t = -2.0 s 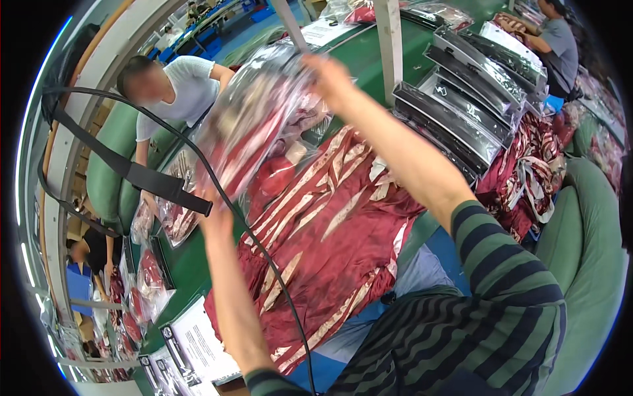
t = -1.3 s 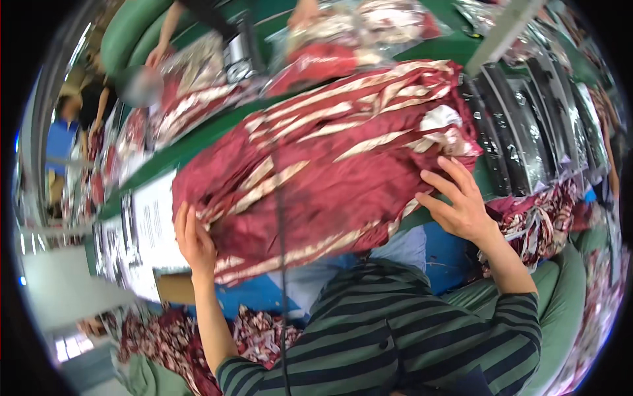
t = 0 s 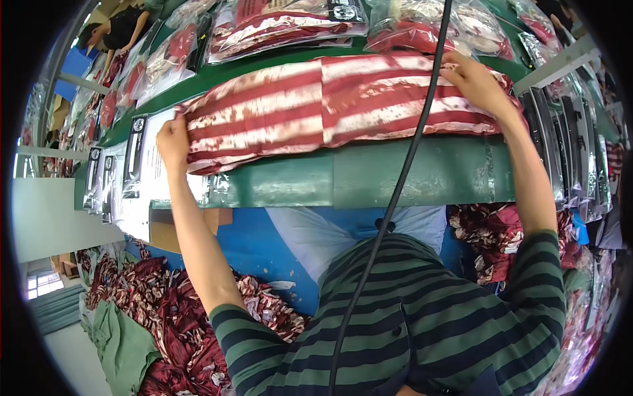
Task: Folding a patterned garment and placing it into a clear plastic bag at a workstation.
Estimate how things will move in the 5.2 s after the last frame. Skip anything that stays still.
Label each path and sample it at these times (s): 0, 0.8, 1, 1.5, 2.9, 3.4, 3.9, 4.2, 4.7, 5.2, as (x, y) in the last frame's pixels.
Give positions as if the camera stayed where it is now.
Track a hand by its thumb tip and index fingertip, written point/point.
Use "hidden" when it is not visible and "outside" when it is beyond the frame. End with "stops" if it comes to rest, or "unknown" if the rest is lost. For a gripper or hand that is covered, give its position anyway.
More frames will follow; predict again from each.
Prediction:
red and cream striped garment: (341, 104) (349, 111) (350, 111) (349, 114) (402, 110) (444, 127) (435, 130) (427, 118) (250, 79) (247, 124)
left hand: (185, 120)/(187, 127) (196, 129)/(197, 134) (201, 127)/(204, 138) (199, 133)/(205, 133) (456, 47)/(455, 48) (482, 73)/(474, 69) (472, 88)/(463, 72) (472, 67)/(459, 66) (167, 25)/(172, 28) (281, 194)/(279, 183)
right hand: (451, 76)/(449, 70) (452, 92)/(450, 83) (392, 76)/(384, 61) (376, 93)/(372, 83) (293, 116)/(287, 102) (449, 178)/(445, 166) (509, 164)/(496, 170) (491, 122)/(481, 120) outside (335, 90)/(324, 92)

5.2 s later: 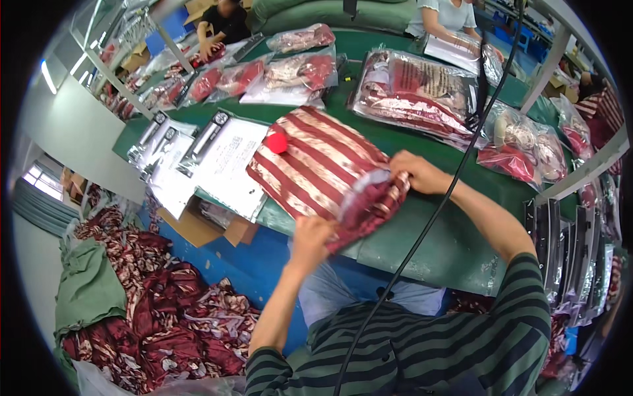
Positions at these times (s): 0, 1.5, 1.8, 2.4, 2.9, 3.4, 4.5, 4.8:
red and cream striped garment: (326, 173) (335, 193) (335, 193) (335, 193) (335, 193) (335, 193) (335, 193) (309, 197)
clear bag with red and cream mask: (509, 146) (516, 143) (522, 141) (422, 136) (330, 186) (351, 190) stops
left hand: (330, 238)/(334, 229) (370, 192)/(367, 165) (368, 183)/(363, 162) (330, 122)/(364, 110) (293, 175)/(294, 172) (297, 181)/(289, 181) (259, 183)/(277, 172) (271, 179)/(284, 173)
right hand: (400, 174)/(392, 173) (505, 166)/(508, 147) (530, 155)/(532, 149) (478, 162)/(471, 150) (373, 192)/(377, 167) (306, 143)/(327, 128) (307, 156)/(332, 140) (310, 152)/(333, 137)

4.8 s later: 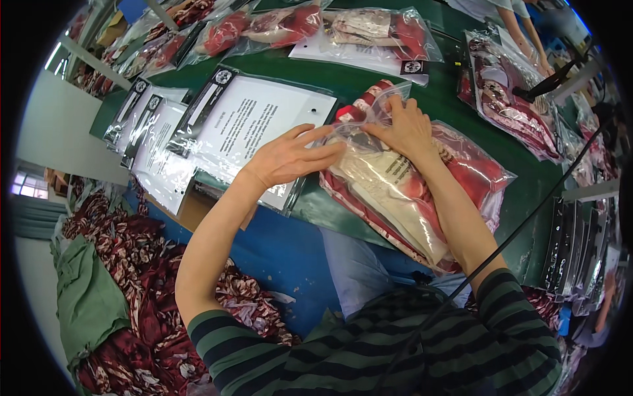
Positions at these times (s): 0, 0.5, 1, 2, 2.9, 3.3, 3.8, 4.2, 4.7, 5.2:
red and cream striped garment: (396, 198) (423, 207) (457, 190) (433, 202) (345, 171) (326, 182) (405, 187) (374, 170) (373, 174) (368, 160)
clear bag with red and cream mask: (420, 178) (425, 188) (458, 189) (429, 181) (353, 159) (346, 165) (405, 173) (375, 157) (370, 150) (359, 141)
clear hanger bag with printed insert: (252, 129) (252, 129) (252, 128) (260, 145) (253, 117) (245, 125) (341, 77) (335, 150) (327, 149) (317, 147)
left hand: (320, 160)/(341, 153) (339, 143)/(334, 132) (290, 167)/(279, 161) (320, 166)/(314, 158) (294, 163)/(282, 151) (289, 198)/(269, 191) (350, 180)/(352, 166) (366, 249)/(359, 234) (371, 162)/(370, 139) (373, 143)/(368, 119)
right hand: (365, 125)/(391, 109) (345, 157)/(356, 137) (413, 136)/(419, 118) (364, 135)/(364, 118) (272, 116)/(270, 107) (263, 112)/(257, 95) (334, 97)/(328, 74) (307, 105)/(312, 101) (296, 110)/(294, 94) (293, 117)/(287, 102)

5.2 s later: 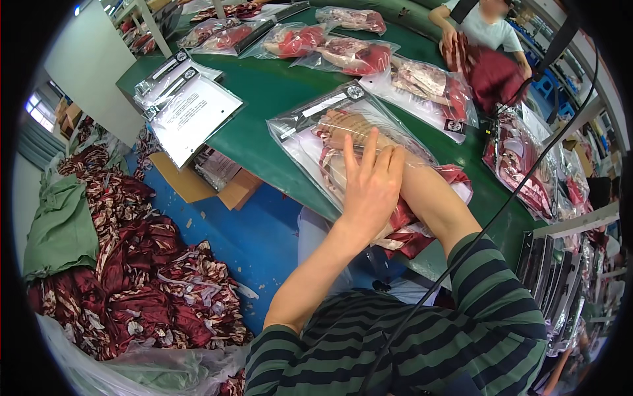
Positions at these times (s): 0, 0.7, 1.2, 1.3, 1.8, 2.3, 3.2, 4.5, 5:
red and cream striped garment: (386, 183) (360, 174) (358, 165) (357, 164) (354, 155) (354, 155) (361, 171) (346, 146) (350, 159)
clear bag with red and cream mask: (376, 168) (352, 169) (352, 158) (351, 157) (351, 148) (350, 147) (358, 157) (344, 130) (347, 144)
clear hanger bag with printed insert: (351, 158) (336, 160) (345, 155) (344, 153) (350, 151) (340, 149) (355, 160) (343, 141) (345, 151)
left hand: (397, 168)/(399, 147) (419, 194)/(426, 171) (391, 203)/(399, 181) (391, 196)/(399, 173) (395, 194)/(401, 174) (395, 185)/(401, 166) (365, 220)/(369, 201) (308, 201)/(296, 181) (373, 218)/(381, 199)
right hand: (326, 130)/(323, 116) (316, 132)/(310, 122) (308, 126)/(311, 121) (314, 119)/(317, 116) (340, 99)/(344, 96) (303, 157)/(298, 147) (417, 184)/(414, 165) (415, 138)/(413, 123) (414, 159)/(413, 167)

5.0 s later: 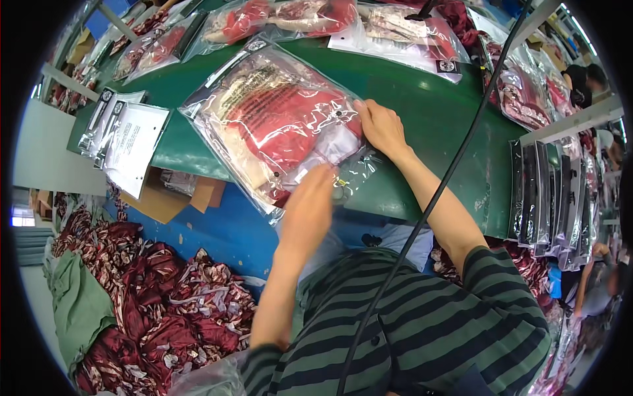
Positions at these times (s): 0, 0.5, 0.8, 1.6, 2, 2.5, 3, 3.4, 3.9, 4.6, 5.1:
red and cream striped garment: (282, 134) (282, 128) (284, 127) (271, 134) (281, 136) (274, 127) (262, 128) (264, 130) (263, 128) (264, 138) (265, 132)
clear bag with red and cream mask: (274, 119) (277, 117) (276, 115) (266, 121) (273, 122) (267, 117) (257, 119) (256, 117) (256, 117) (259, 126) (260, 120)
clear hanger bag with printed insert: (275, 127) (279, 123) (278, 122) (266, 127) (275, 129) (271, 125) (260, 126) (262, 129) (262, 127) (262, 135) (264, 129)
left hand: (326, 192)/(327, 168) (349, 150)/(353, 133) (333, 148)/(333, 133) (242, 213)/(223, 201) (257, 233)/(245, 209) (327, 148)/(334, 108) (324, 147)/(325, 107) (306, 166)/(320, 140) (308, 165)/(318, 153) (306, 160)/(314, 155) (289, 173)/(295, 163)
right hand: (361, 106)/(366, 114) (360, 113)/(365, 118) (364, 123)/(367, 118) (359, 136)/(357, 126) (378, 156)/(370, 136) (357, 154)/(355, 148) (334, 141)/(335, 137) (338, 142)/(336, 138) (333, 135)/(333, 132) (334, 141)/(337, 135) (336, 135)/(335, 130)

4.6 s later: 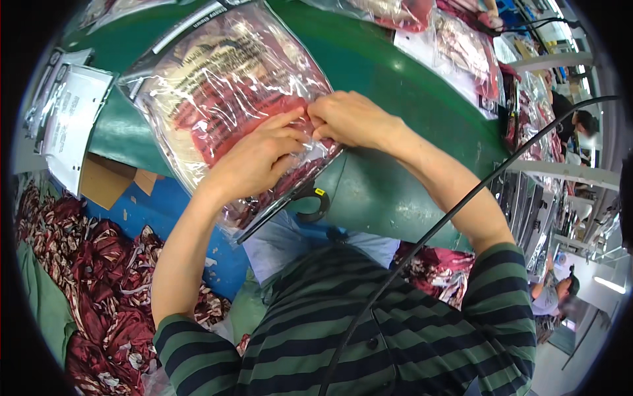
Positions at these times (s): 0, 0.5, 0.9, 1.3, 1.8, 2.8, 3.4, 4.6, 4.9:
red and cream striped garment: (235, 119) (240, 113) (239, 123) (233, 116) (236, 115) (237, 118) (216, 102) (206, 88) (201, 110)
clear bag with red and cream mask: (229, 101) (235, 96) (234, 110) (228, 104) (229, 102) (232, 104) (214, 93) (204, 82) (197, 104)
clear hanger bag with printed insert: (232, 114) (239, 109) (238, 119) (232, 112) (232, 113) (234, 118) (214, 99) (204, 86) (199, 110)
left hand: (290, 157)/(300, 150) (269, 176)/(278, 164) (237, 209)/(233, 190) (243, 213)/(244, 201) (247, 222)/(244, 204) (259, 224)/(239, 199) (231, 200)/(220, 183) (147, 138)/(142, 135) (133, 155)/(136, 145)
right hand: (325, 133)/(330, 126) (330, 127)/(329, 120) (284, 195)/(271, 186) (266, 202)/(259, 195) (261, 178)/(257, 172) (268, 178)/(265, 174) (248, 182)/(237, 177) (317, 82)/(327, 72) (255, 98)/(271, 90)

